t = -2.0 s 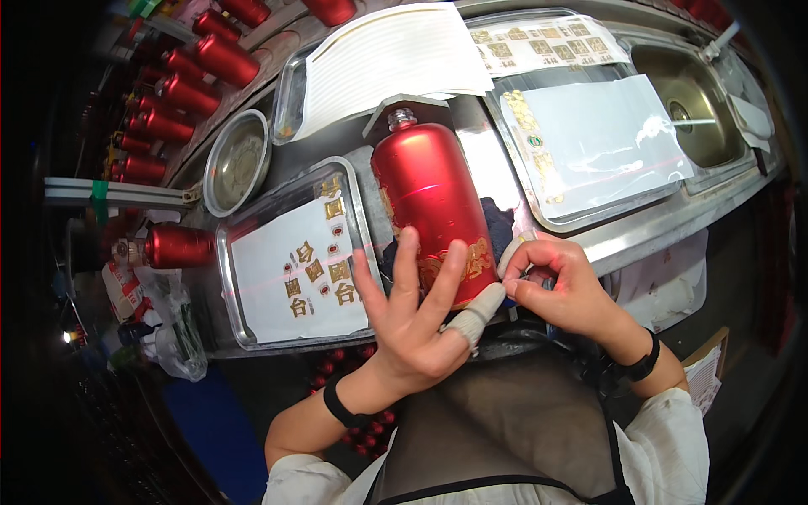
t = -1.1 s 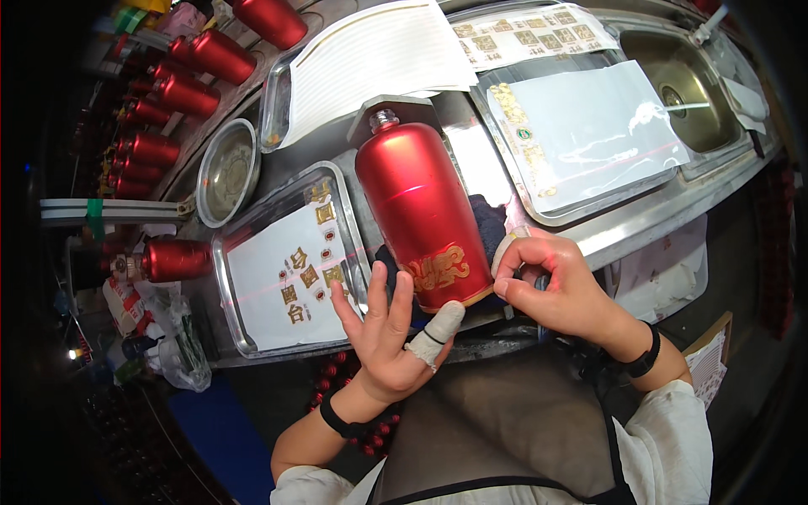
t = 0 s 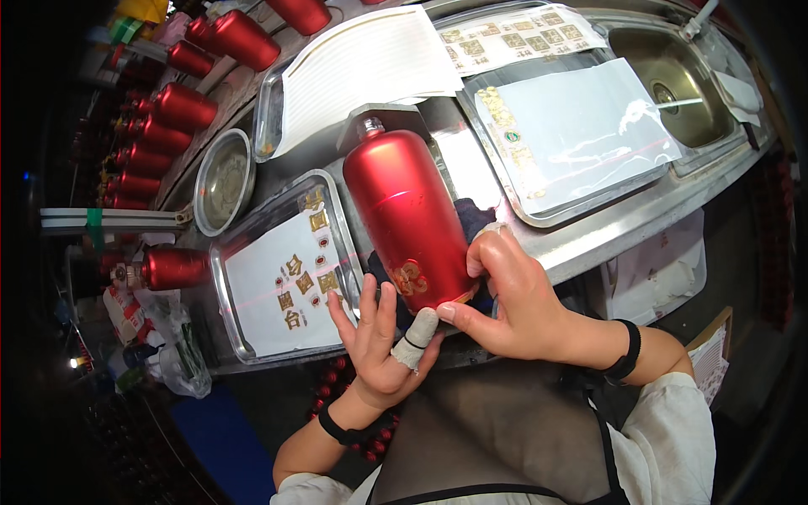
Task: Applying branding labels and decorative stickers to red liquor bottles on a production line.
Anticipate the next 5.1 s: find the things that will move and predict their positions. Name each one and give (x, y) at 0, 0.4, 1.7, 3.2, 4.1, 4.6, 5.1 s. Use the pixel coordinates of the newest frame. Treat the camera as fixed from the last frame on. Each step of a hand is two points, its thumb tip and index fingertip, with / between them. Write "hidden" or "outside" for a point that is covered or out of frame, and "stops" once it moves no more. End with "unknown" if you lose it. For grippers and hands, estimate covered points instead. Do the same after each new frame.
gold square character decal: hidden hidden hidden hidden (578, 37) (583, 51) (601, 64)
left hand: (428, 333)/(427, 306) (444, 318)/(460, 296) (433, 335)/(418, 303) (451, 315)/(458, 278) (445, 309)/(387, 242) (443, 308)/(379, 243) (449, 310)/(379, 239)
right hand: (446, 311)/(473, 265) (475, 287)/(478, 267) (443, 303)/(461, 275) (540, 227)/(535, 211) (579, 42)/(583, 35) (588, 51)/(614, 58) (602, 58)/(613, 64)

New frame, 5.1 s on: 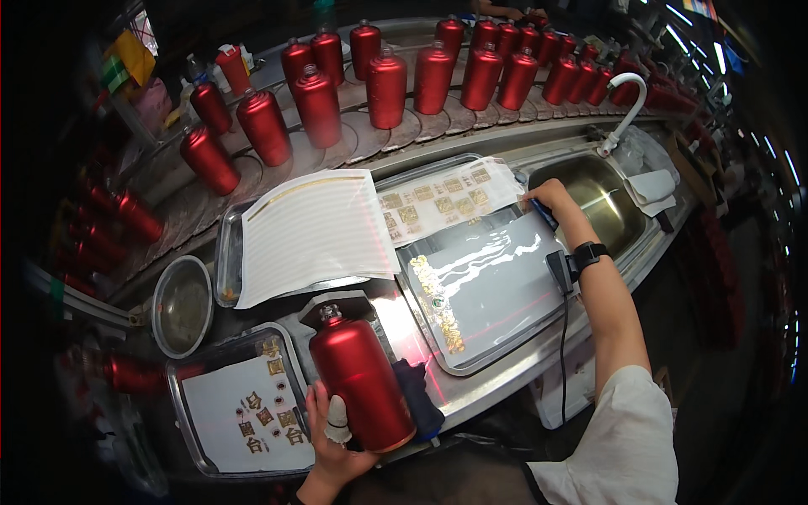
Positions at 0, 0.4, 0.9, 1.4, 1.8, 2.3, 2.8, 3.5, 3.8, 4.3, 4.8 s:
red liquor bottle: (361, 381) (367, 377) (364, 375) (361, 375) (356, 378) (354, 378) (356, 378) (342, 379) stops
gold square character decal: (521, 203) (515, 222) (355, 398) (363, 381) (356, 380) (345, 377) (441, 240) (340, 387) (349, 378) stops
blue squeegee: (544, 212) (543, 255) hidden hidden hidden hidden (468, 260) hidden hidden hidden hidden
left hand: (393, 441)/(336, 395) (395, 435)/(332, 383) (400, 439)/(326, 377) (367, 389)/(328, 346) (348, 381)/(319, 343) (352, 393)/(310, 344) (326, 401)/(296, 357) (308, 394)/(306, 342) (346, 390)/(312, 344) (344, 394)/(308, 347) (340, 389)/(314, 351)
right hand: (522, 198)/(532, 201) (515, 213)/(520, 216) (355, 389)/(359, 386) (360, 365)/(367, 362) (350, 363)/(359, 360) (351, 365)/(360, 359) (441, 236)/(452, 236) (341, 375)/(352, 367) (350, 364)/(359, 353) (355, 383)/(376, 341) (351, 378)/(373, 338)

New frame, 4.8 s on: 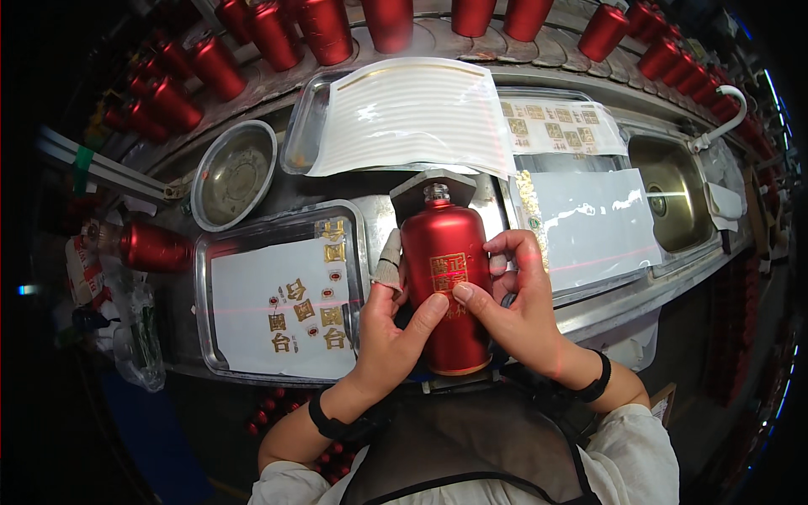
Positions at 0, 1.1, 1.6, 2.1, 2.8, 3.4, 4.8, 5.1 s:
blue squeegee: hidden hidden hidden hidden hidden (494, 307) (509, 276) (499, 342)
left hand: (440, 297)/(410, 246) (439, 298)/(411, 248) (439, 301)/(411, 245) (438, 299)/(411, 248) (443, 302)/(407, 238) (450, 314)/(411, 245) (449, 307)/(454, 260) (441, 341)/(448, 292)
right hand: (458, 287)/(490, 246) (459, 287)/(487, 246) (459, 289)/(487, 246) (458, 285)/(486, 247) (473, 277)/(491, 249) (487, 302)/(502, 276) (489, 314)/(494, 307) (482, 356)/(485, 339)

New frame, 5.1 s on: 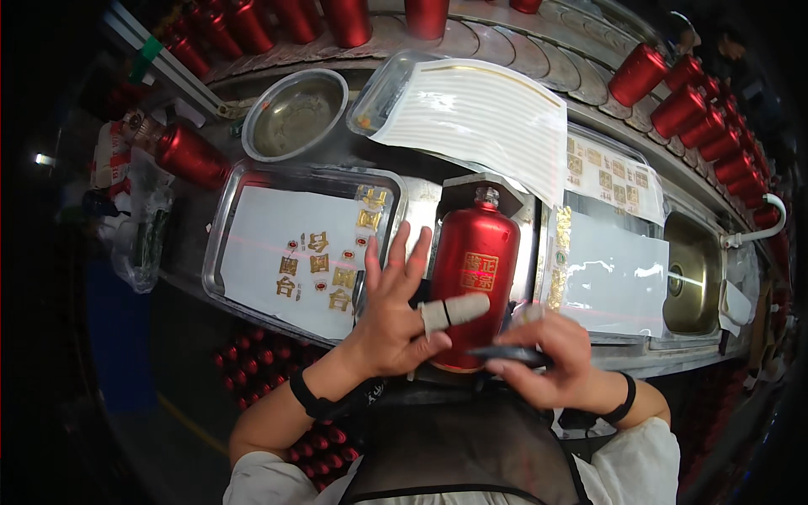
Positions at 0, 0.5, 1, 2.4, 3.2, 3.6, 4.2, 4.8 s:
red liquor bottle: (471, 284) (470, 283) (466, 286) outside outside (380, 499) (383, 495) hidden
blue squeegee: (510, 355) (525, 204) (486, 374) (457, 367) (419, 331) (404, 358) (433, 316) (432, 323)
left hand: (460, 336)/(480, 295) (414, 273)/(422, 231) (425, 239)/(432, 228) outside outside outside (379, 502)/(385, 504) (284, 438)/(280, 437)
right hand: (490, 363)/(500, 347) (502, 222)/(508, 209) (503, 351)/(501, 349) (424, 320)/(405, 330) (360, 314)/(376, 332) (342, 329)/(353, 343) (376, 295)/(387, 307) (406, 304)/(420, 316)

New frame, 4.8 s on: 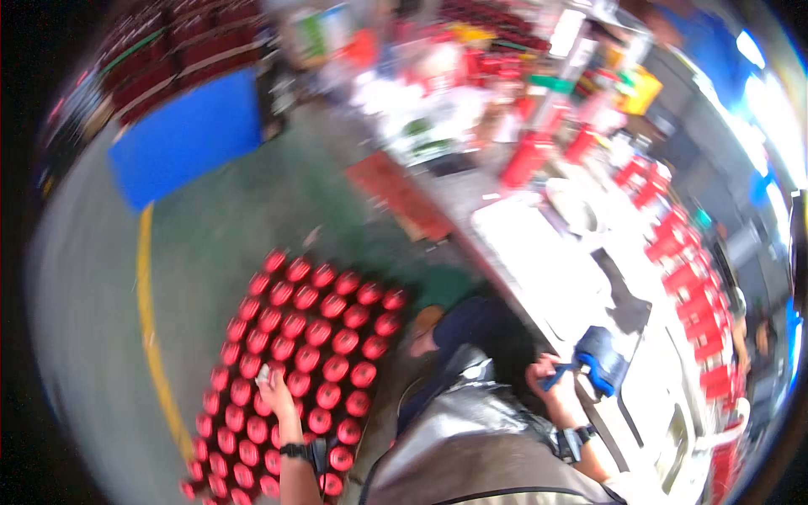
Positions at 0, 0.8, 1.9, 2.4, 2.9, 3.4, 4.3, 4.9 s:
blue squeegee: (557, 374) hidden outside outside outside outside outside outside
left hand: (273, 372)/(264, 367) (559, 285)/(554, 270) (699, 296)/(701, 288) (718, 356)/(718, 349) (715, 365)/(714, 359) stops
right hand: (550, 354)/(554, 365) (642, 437)/(643, 433) outside outside outside outside outside outside

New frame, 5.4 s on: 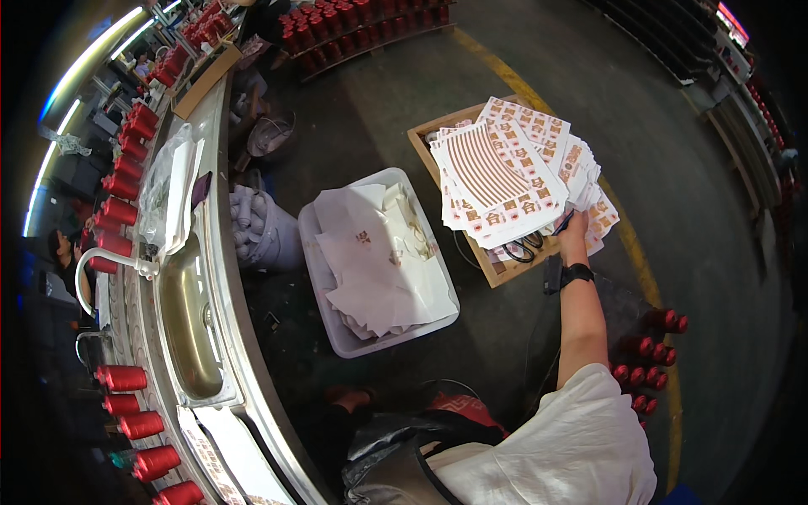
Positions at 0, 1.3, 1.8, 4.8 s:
blue squeegee: (563, 223) (561, 233) (579, 226) (588, 298)
white sheet of gold ornament decals: (578, 170) (574, 172) (576, 180) (578, 222)
right hand: (570, 206)/(577, 206) (572, 213)/(575, 204) (589, 207)/(580, 208) (595, 266)/(589, 273)

